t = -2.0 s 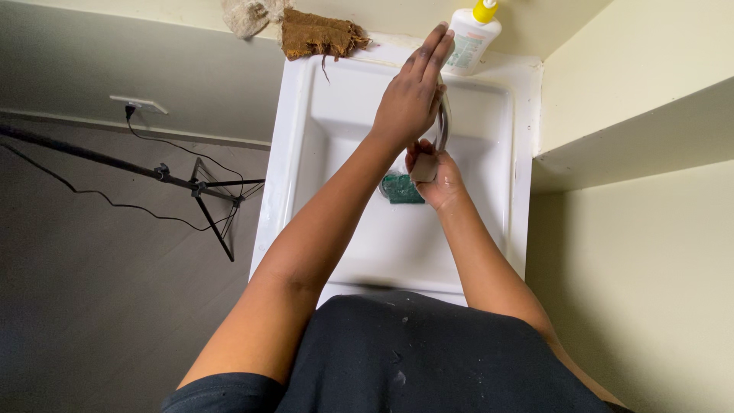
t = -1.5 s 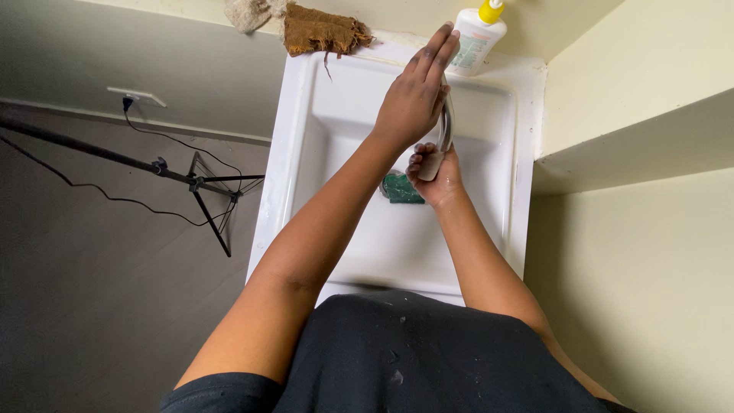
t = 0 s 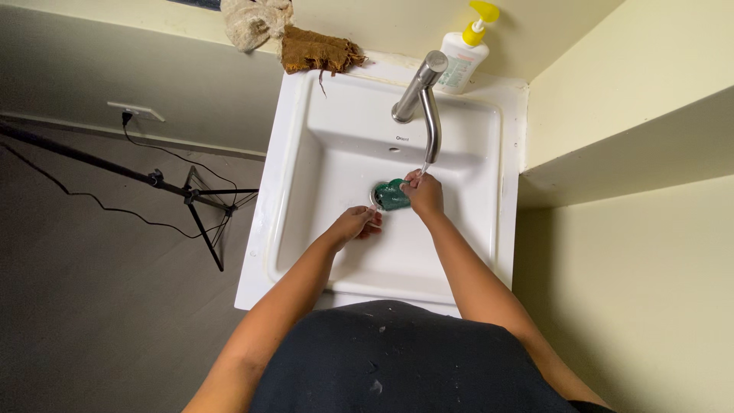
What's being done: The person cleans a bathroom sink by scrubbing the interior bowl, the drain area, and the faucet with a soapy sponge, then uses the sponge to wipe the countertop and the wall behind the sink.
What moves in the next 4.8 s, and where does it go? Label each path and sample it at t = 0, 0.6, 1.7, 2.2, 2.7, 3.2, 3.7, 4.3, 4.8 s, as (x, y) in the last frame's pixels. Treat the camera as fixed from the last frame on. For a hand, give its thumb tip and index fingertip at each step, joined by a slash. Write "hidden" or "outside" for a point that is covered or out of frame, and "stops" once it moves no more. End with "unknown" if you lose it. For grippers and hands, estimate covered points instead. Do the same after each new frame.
green scouring sponge: (393, 195) (372, 202) (360, 200) (355, 204) (359, 200) (350, 219) (343, 216) (345, 212) (360, 200)
beige soap bar: hidden hidden (375, 203) (371, 207) (370, 198) (353, 199) hidden hidden (402, 164)
left hand: (373, 206)/(378, 220) (331, 173)/(380, 190) (322, 173)/(378, 169) (328, 170)/(376, 173) (327, 179)/(379, 185) (319, 173)/(381, 175) (314, 174)/(375, 170) (313, 176)/(372, 169) (317, 173)/(382, 170)
right hand: (401, 186)/(408, 183) (360, 231)/(363, 228) (359, 204)/(372, 196) (354, 225)/(368, 200) (365, 206)/(365, 193) (343, 205)/(348, 186) (338, 199)/(339, 168) (350, 196)/(340, 180) (403, 156)/(403, 156)

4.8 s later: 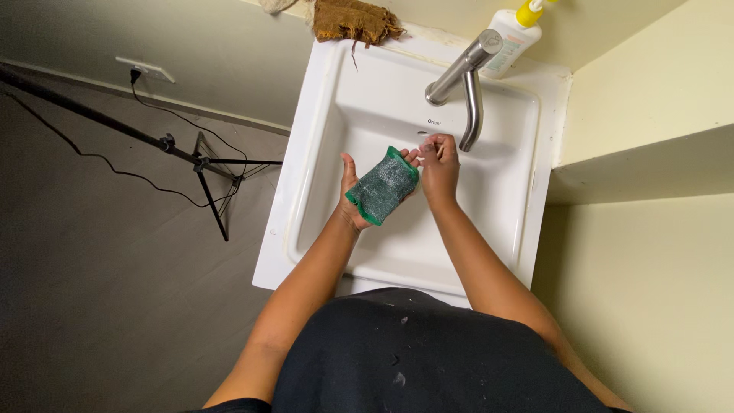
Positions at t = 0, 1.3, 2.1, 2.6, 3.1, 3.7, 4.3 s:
green scouring sponge: (382, 186) (364, 196) (372, 192) (364, 190) (371, 179) (363, 177) (362, 180)
left hand: (337, 154)/(405, 155) (333, 157)/(393, 157) (342, 153)/(403, 173) (331, 154)/(391, 170) (324, 154)/(384, 160) (325, 155)/(382, 162) (328, 149)/(382, 151)
right hand: (428, 141)/(427, 141) (367, 168)/(365, 165) (387, 160)/(383, 164) (381, 163)/(379, 166) (429, 142)/(418, 143) (362, 166)/(376, 151) (358, 172)/(354, 164)

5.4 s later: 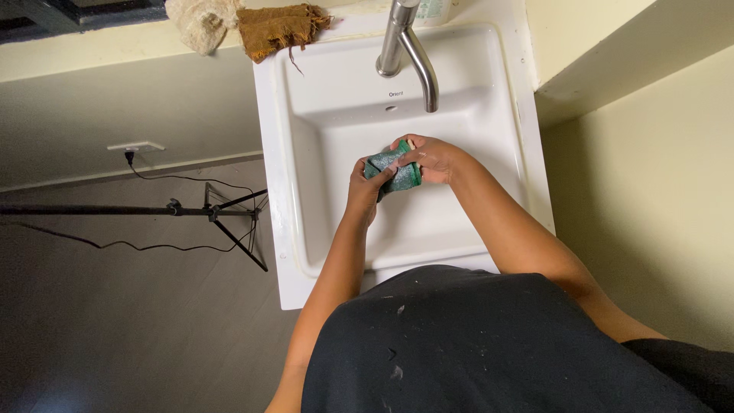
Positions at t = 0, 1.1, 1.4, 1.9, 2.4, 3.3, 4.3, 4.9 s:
green scouring sponge: (392, 170) (346, 171) (359, 201) (359, 203) (365, 194) (371, 175) (367, 174) (392, 165)
beige soap bar: hidden hidden hidden hidden (355, 185) hidden hidden (425, 165)
left hand: (392, 167)/(382, 160) (322, 151)/(369, 129) (317, 158)/(369, 133) (332, 157)/(366, 131) (322, 163)/(369, 144) (373, 168)/(383, 140) (360, 161)/(381, 147) (388, 153)/(392, 148)
right hand: (396, 163)/(394, 148) (337, 171)/(346, 171) (332, 200)/(341, 201) (338, 159)/(338, 140) (349, 166)/(346, 142) (343, 218)/(337, 154) (370, 155)/(367, 148) (423, 133)/(404, 146)

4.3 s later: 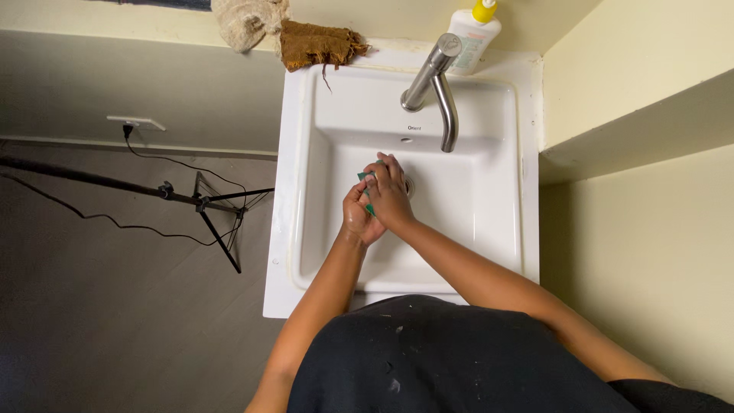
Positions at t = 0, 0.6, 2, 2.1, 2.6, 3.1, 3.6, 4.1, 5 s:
green scouring sponge: (369, 195) (396, 191) (403, 193) (403, 193) (402, 193) (397, 192) (414, 188) (375, 180) (384, 174)
beige soap bar: hidden (427, 197) (446, 175) hidden hidden hidden hidden hidden hidden
left hand: (365, 181)/(388, 172) (395, 180)/(399, 176) (400, 184)/(403, 187) (398, 182)/(402, 184) (399, 183)/(401, 188) (395, 184)/(397, 184) (387, 168)/(365, 165) (360, 155)/(391, 141) (365, 146)/(401, 137)
right hand: (374, 178)/(373, 170) (432, 167)/(411, 176) (424, 175)/(427, 173) (433, 170)/(430, 172) (410, 188)/(418, 181) (430, 172)/(426, 175) (410, 178)/(413, 165) (370, 182)/(378, 166) (384, 137)/(381, 120)

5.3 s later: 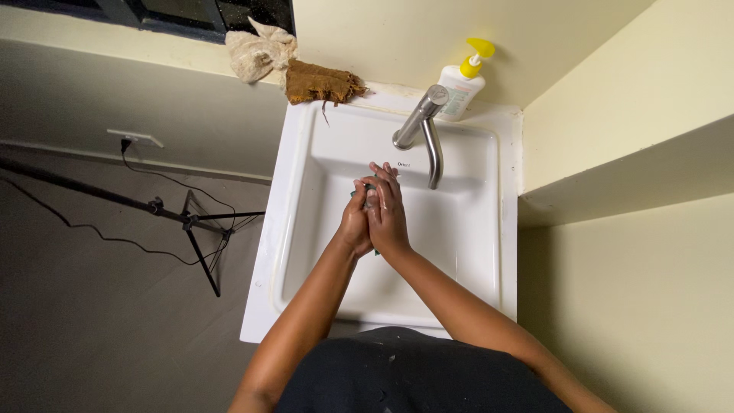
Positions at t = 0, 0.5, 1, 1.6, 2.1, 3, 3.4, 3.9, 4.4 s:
green scouring sponge: (369, 212) (386, 227) (368, 211) (382, 216) (368, 215) (351, 216) (368, 221) (388, 232) (375, 232)
beige soap bar: hidden hidden hidden hidden hidden hidden hidden (422, 212) (468, 157)
left hand: (353, 180)/(389, 173) (366, 198)/(400, 205) (349, 192)/(390, 187) (385, 207)/(399, 206) (366, 195)/(360, 199) (354, 208)/(384, 202) (356, 214)/(388, 210) (381, 227)/(390, 218) (367, 211)/(376, 215)
right hand: (371, 194)/(367, 183) (399, 177)/(394, 181) (375, 211)/(372, 200) (408, 189)/(397, 193) (380, 220)/(386, 207) (364, 222)/(369, 201) (374, 213)/(372, 198) (424, 198)/(420, 200) (449, 191)/(451, 187)

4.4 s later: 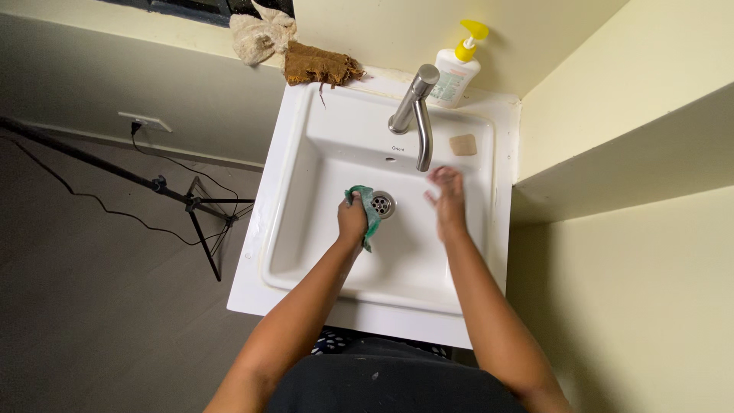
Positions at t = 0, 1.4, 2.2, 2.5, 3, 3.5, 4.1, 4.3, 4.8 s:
green scouring sponge: (366, 213) (342, 212) (391, 185) (339, 222) (348, 212) (342, 201) (342, 169) (332, 194) (346, 223)
left hand: (358, 191)/(368, 197) (297, 179)/(258, 154) (297, 176)/(260, 153) (296, 172)/(258, 149) (291, 179)/(251, 159) (288, 187)/(255, 185) (298, 180)/(260, 166) (302, 178)/(265, 163) (297, 180)/(257, 164)
right hand: (439, 173)/(442, 171) (343, 196)/(344, 174) (387, 205)/(388, 172) (342, 258)/(333, 222) (343, 255)/(330, 218) (346, 246)/(328, 218) (331, 203)/(325, 173) (322, 234)/(322, 198) (346, 266)/(339, 227)

